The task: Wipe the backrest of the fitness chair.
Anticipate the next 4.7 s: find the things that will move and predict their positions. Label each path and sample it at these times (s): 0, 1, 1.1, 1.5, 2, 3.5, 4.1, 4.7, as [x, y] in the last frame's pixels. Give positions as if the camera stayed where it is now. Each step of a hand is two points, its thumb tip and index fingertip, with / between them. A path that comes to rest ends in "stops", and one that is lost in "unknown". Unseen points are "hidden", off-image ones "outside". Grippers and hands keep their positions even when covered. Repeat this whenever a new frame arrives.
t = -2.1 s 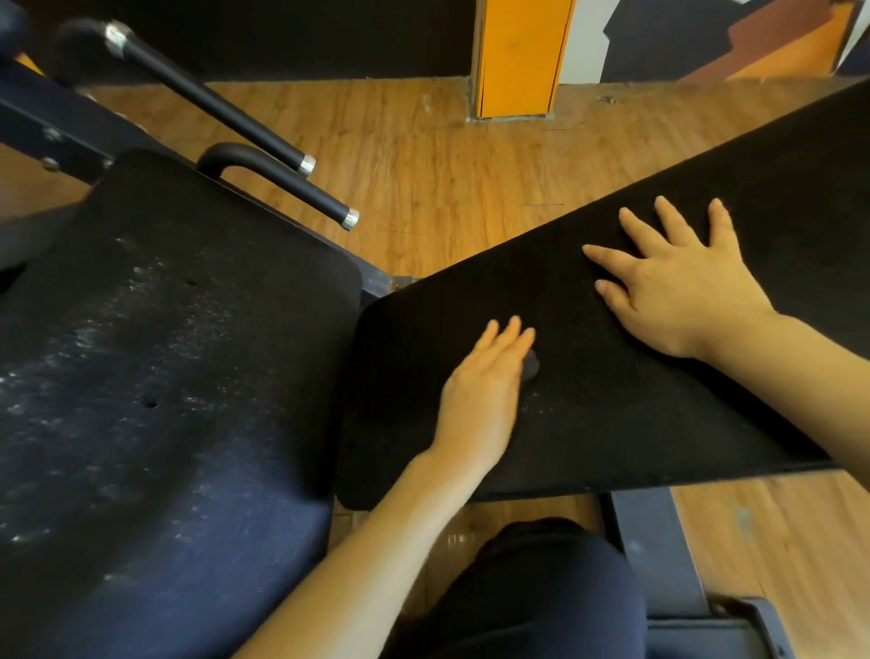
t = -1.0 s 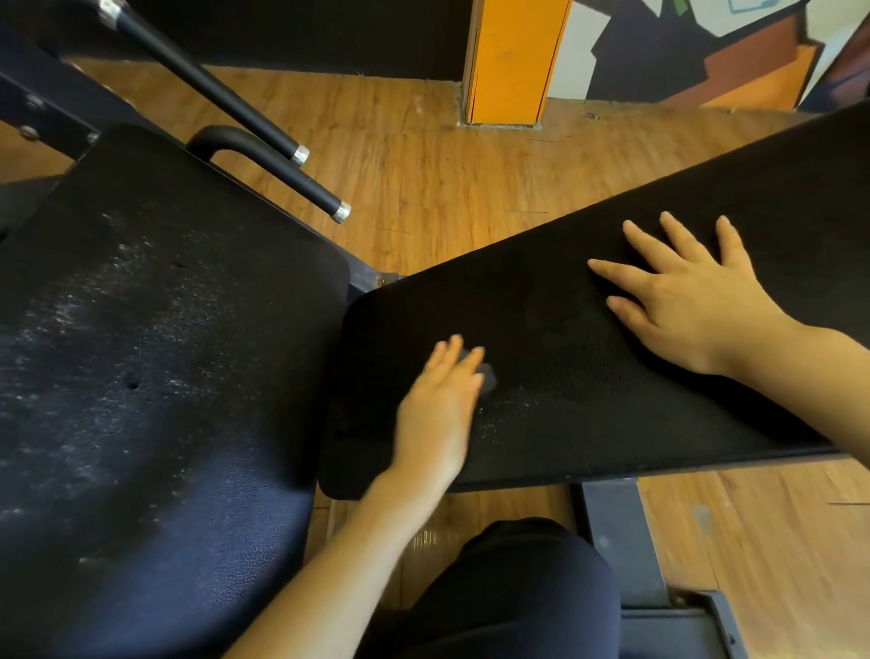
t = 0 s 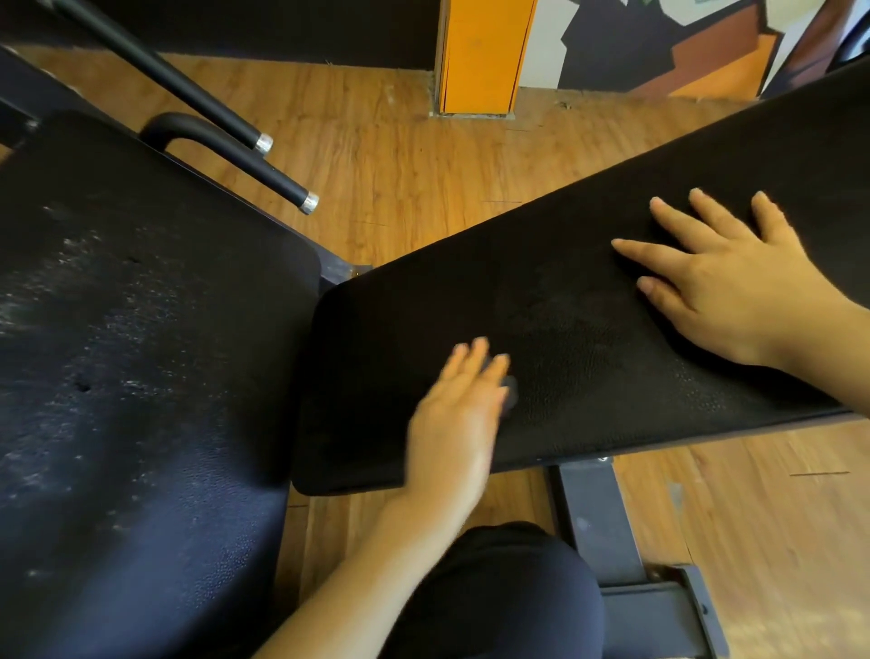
small grey and blue cleaning cloth: [506, 394] [546, 384] [667, 373] [433, 381] [658, 371] [602, 319] [709, 346] hidden
left hand: [494, 391]/[497, 358] [533, 383]/[533, 349] [650, 367]/[644, 334] [432, 387]/[432, 356] [643, 378]/[643, 338] [439, 340]/[445, 307] [426, 351]/[433, 318] [418, 356]/[429, 322]
right hand: [639, 272]/[616, 235] [703, 247]/[676, 213] [701, 244]/[674, 213] [706, 246]/[677, 209] [709, 248]/[678, 213] [534, 380]/[542, 324] [717, 321]/[726, 265] [587, 360]/[565, 309]

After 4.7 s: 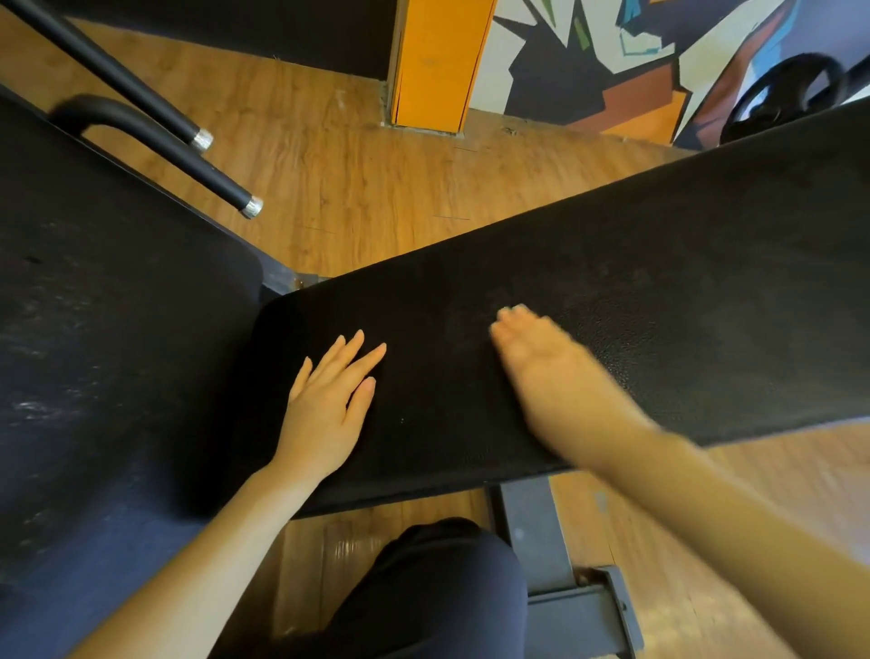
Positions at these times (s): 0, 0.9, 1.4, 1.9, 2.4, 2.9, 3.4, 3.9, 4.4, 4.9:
small grey and blue cleaning cloth: hidden hidden hidden hidden hidden [454, 351] [375, 384] [413, 404] [420, 376] [386, 395]
left hand: [367, 376]/[379, 341] [353, 362]/[367, 328] [349, 368]/[365, 329] [330, 363]/[346, 330] [328, 373]/[332, 333] [320, 373]/[326, 340] stops
right hand: [531, 384]/[512, 335] [515, 396]/[492, 340] [400, 398]/[380, 346] [332, 446]/[311, 386] [429, 449]/[409, 389] [473, 428]/[451, 378] [351, 415]/[355, 359] [370, 398]/[395, 341] [415, 387]/[430, 353] [396, 392]/[395, 347]

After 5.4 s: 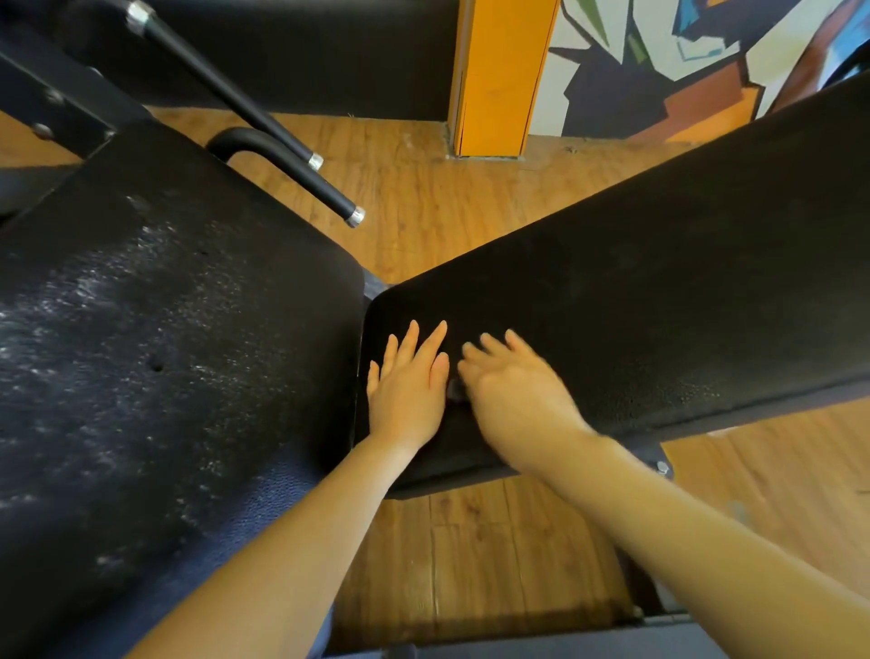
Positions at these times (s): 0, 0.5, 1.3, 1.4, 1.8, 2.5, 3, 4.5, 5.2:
small grey and blue cleaning cloth: [458, 389] [466, 395] [636, 298] [566, 341] [596, 293] [579, 372] [418, 404] [576, 324] [609, 328]
left hand: [438, 355]/[438, 319] [440, 352]/[438, 319] [440, 353]/[438, 320] [440, 352]/[436, 319] [437, 352]/[438, 320] [578, 341]/[558, 339] [405, 407]/[413, 367] [614, 295]/[620, 270] [601, 296]/[614, 270]
right hand: [466, 383]/[454, 343] [475, 392]/[460, 343] [665, 302]/[653, 278] [573, 335]/[564, 314] [623, 287]/[603, 261] [621, 288]/[615, 251] [577, 311]/[567, 272] [669, 274]/[640, 238] [669, 278]/[651, 225]

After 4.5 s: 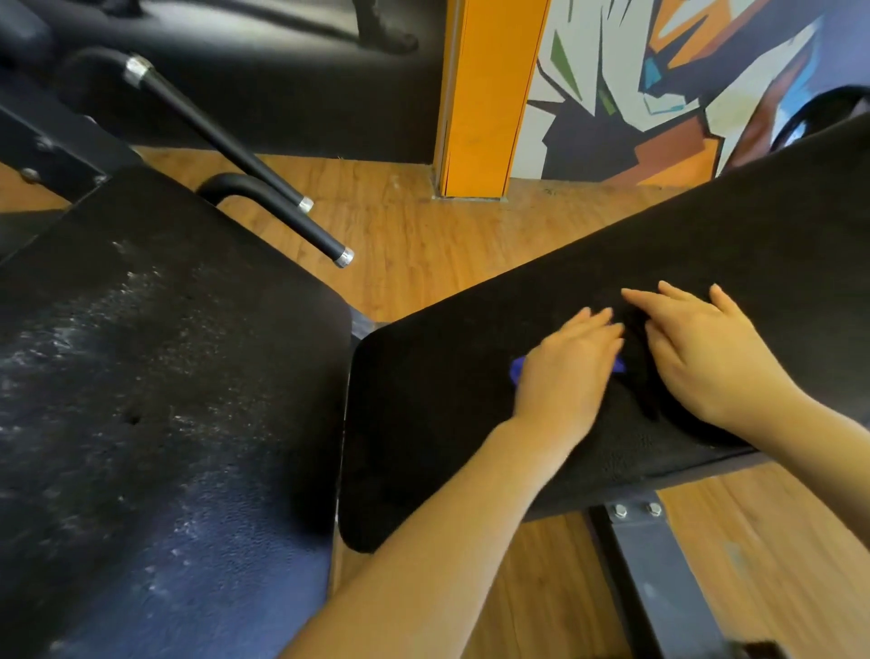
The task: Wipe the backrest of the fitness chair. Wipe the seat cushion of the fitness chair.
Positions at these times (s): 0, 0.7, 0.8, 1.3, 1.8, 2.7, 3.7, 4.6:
small grey and blue cleaning cloth: [564, 367] [596, 371] [484, 376] [275, 443] outside outside outside outside
left hand: [599, 339]/[603, 314] [587, 339]/[598, 313] [470, 367]/[482, 333] [254, 395]/[277, 364] [15, 627]/outside outside outside [38, 586]/[71, 537]
right hand: [651, 319]/[621, 284] [651, 323]/[631, 272] [644, 324]/[628, 273] [440, 355]/[436, 307] outside outside [73, 533]/[2, 462] [103, 488]/[42, 419]

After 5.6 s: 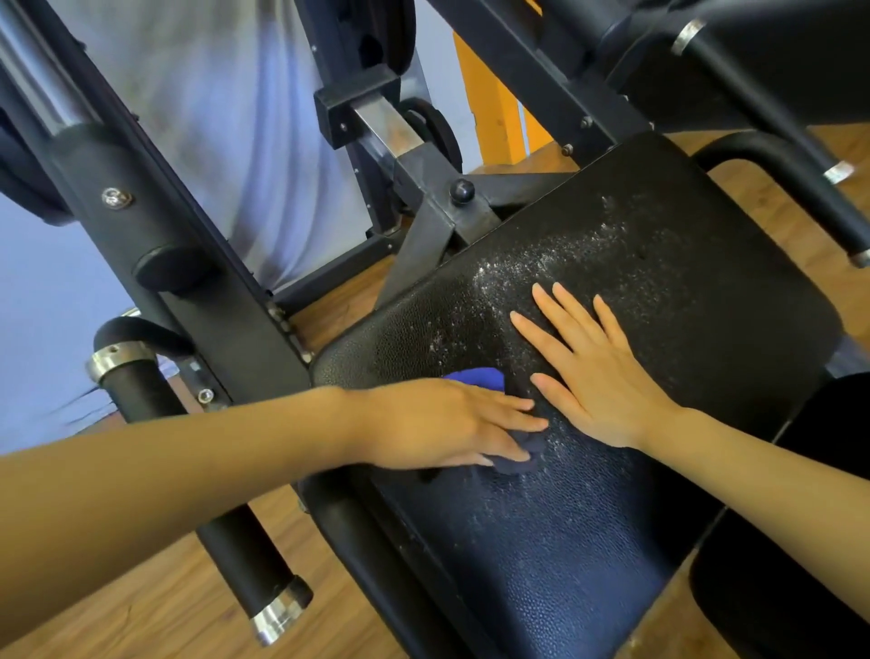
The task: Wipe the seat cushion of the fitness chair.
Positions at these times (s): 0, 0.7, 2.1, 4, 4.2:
small grey and blue cleaning cloth: [495, 414] [508, 328] [503, 286] [501, 443] [503, 441]
left hand: [491, 455]/[521, 442] [477, 329]/[506, 324] [486, 289]/[519, 272] [483, 509]/[526, 528] [491, 489]/[518, 481]
right hand: [534, 370]/[518, 314] [533, 370]/[534, 304] stops

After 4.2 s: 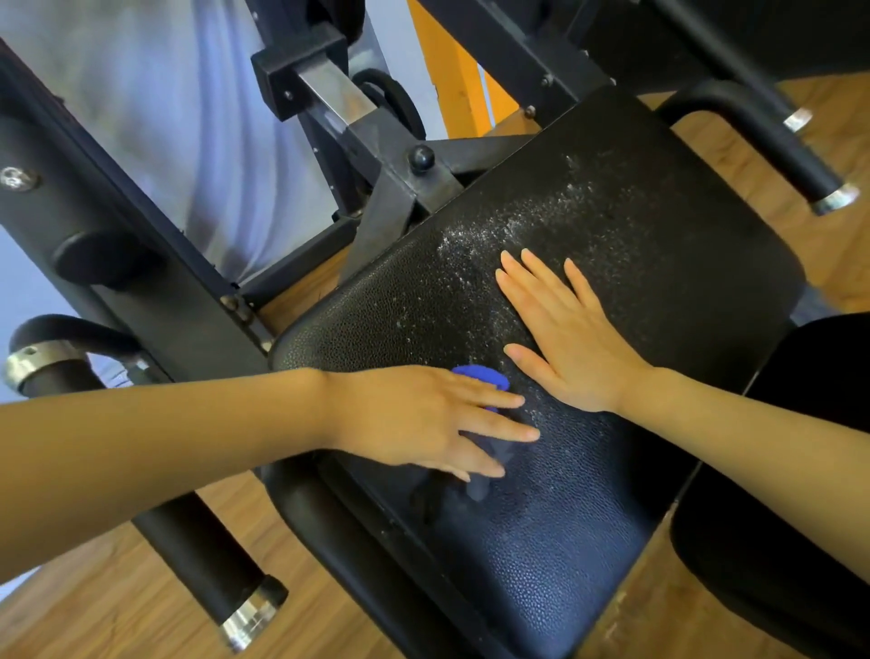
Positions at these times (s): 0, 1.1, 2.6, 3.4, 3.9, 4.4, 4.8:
small grey and blue cleaning cloth: [480, 414] [491, 247] [494, 373] [500, 335] [435, 229] [445, 286] [464, 331]
left hand: [470, 465]/[497, 454] [484, 278]/[491, 265] [504, 457]/[540, 447] [486, 345]/[521, 322] [455, 243]/[434, 196] [406, 310]/[419, 279] [412, 345]/[421, 281]
right hand: [507, 341]/[501, 274] [519, 322]/[524, 256] [560, 304]/[545, 252] [555, 302]/[543, 250] [454, 226]/[438, 238] [453, 293]/[442, 265] [464, 360]/[459, 305]

